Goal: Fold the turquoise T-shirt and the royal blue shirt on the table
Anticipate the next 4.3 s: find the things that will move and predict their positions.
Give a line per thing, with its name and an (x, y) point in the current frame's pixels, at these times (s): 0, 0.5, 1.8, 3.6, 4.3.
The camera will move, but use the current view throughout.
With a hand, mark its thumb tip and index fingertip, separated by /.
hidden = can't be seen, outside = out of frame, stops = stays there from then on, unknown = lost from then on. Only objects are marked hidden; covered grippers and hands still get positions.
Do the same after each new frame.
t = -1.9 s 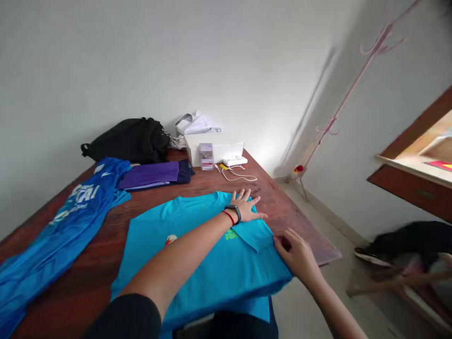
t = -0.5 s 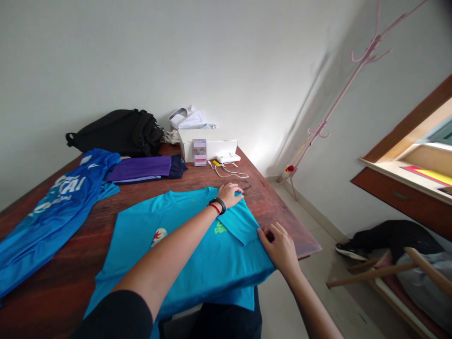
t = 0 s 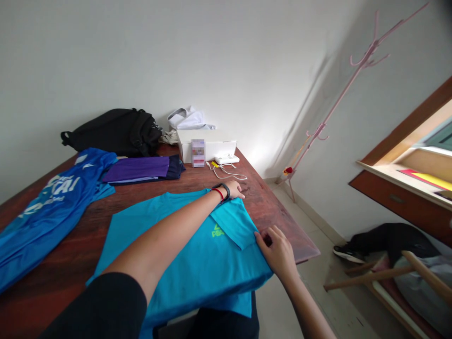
turquoise T-shirt: (196, 264) (197, 262) (193, 264) (190, 243) (192, 244)
left hand: (245, 198)/(242, 193) (242, 195)/(242, 191) (252, 218)/(250, 203) (273, 270)/(278, 242) (273, 273)/(278, 245)
right hand: (257, 233)/(263, 242) (256, 233)/(264, 242) (258, 238)/(250, 230) (239, 196)/(241, 197) (237, 195)/(239, 195)

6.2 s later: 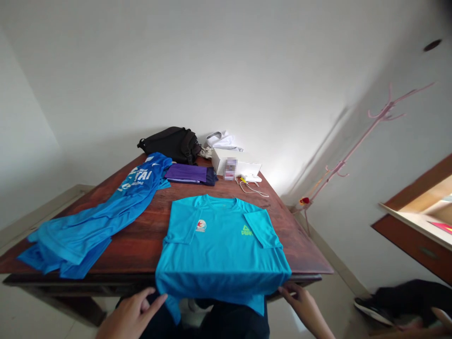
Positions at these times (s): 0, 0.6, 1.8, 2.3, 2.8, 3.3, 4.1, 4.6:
turquoise T-shirt: (221, 250) (222, 253) (219, 268) (220, 258) (219, 258) (220, 259) (223, 258) (224, 257)
right hand: (279, 287)/(280, 292) (271, 272)/(266, 278) (251, 239)/(243, 236) (235, 238)/(232, 228) (225, 222)/(229, 228) (227, 223)/(229, 218) (239, 219)/(233, 210) (247, 230)/(244, 231)

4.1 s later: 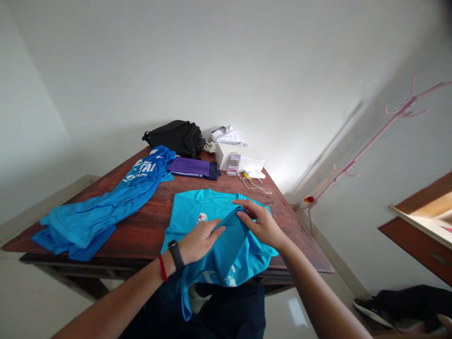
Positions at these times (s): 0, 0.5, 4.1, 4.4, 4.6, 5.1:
turquoise T-shirt: (222, 250) (223, 249) (230, 247) (225, 240) (224, 233) (221, 233)
right hand: (239, 213)/(233, 205) (247, 224)/(243, 225) (326, 233)/(323, 226) (286, 201)/(285, 203) (272, 196)/(272, 200) (266, 197)/(265, 199)

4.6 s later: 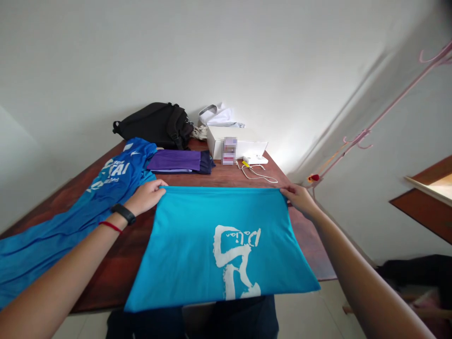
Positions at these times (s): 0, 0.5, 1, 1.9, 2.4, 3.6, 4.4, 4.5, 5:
left hand: (166, 191)/(169, 192) (167, 189)/(169, 186) (168, 188)/(171, 183) (223, 209)/(221, 196) (199, 215)/(189, 198) (174, 288)/(174, 255) (136, 299)/(154, 276) (133, 302)/(152, 280) (128, 306)/(143, 290)
right hand: (279, 190)/(279, 193) (271, 189)/(269, 190) (269, 189)/(267, 189) (231, 203)/(234, 193) (254, 201)/(256, 193) (270, 258)/(270, 235) (307, 281)/(293, 261) (310, 280)/(295, 264) (316, 281)/(305, 270)

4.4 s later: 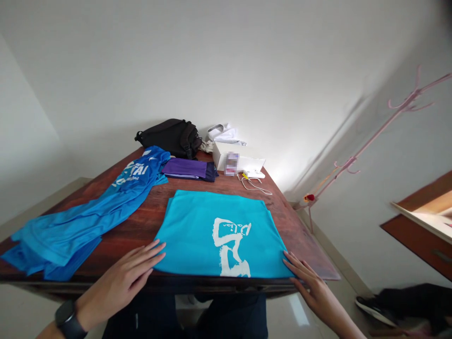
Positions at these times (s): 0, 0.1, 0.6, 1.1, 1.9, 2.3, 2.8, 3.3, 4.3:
turquoise T-shirt: (222, 234) (221, 234) (221, 234) (220, 234) (221, 235) (225, 236) (229, 236) (232, 237) (227, 236)
left hand: (151, 271)/(167, 253) (148, 274)/(165, 256) (144, 277)/(156, 266) (141, 277)/(146, 258) (135, 277)/(139, 255) (139, 274)/(144, 259) (144, 273)/(141, 267) (143, 274)/(140, 269) (142, 267)/(145, 261)
right hand: (292, 278)/(281, 260) (294, 277)/(282, 263) (299, 278)/(290, 267) (294, 273)/(289, 261) (294, 270)/(290, 261) (293, 268)/(288, 258) (290, 267)/(285, 258) (296, 259)/(288, 251) (296, 270)/(288, 263)

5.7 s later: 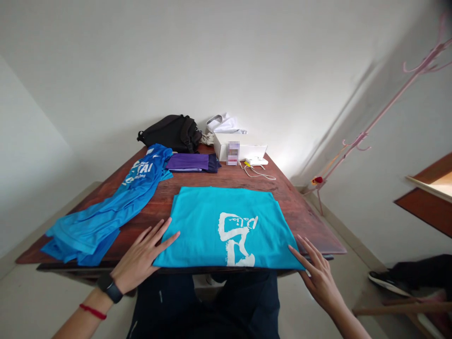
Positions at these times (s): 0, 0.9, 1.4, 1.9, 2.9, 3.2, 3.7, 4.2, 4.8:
turquoise T-shirt: (227, 228) (227, 244) (221, 234) (213, 227) (215, 223) (215, 224) (215, 227) (214, 224) (211, 222)
left hand: (158, 252)/(179, 234) (135, 229)/(143, 224) (166, 172)/(169, 183) unknown
right hand: (299, 264)/(290, 248) (335, 240)/(330, 250) (287, 184)/(288, 190) (262, 178)/(260, 182) (252, 185)/(253, 180) (233, 193)/(237, 185) (248, 192)/(253, 186) unknown

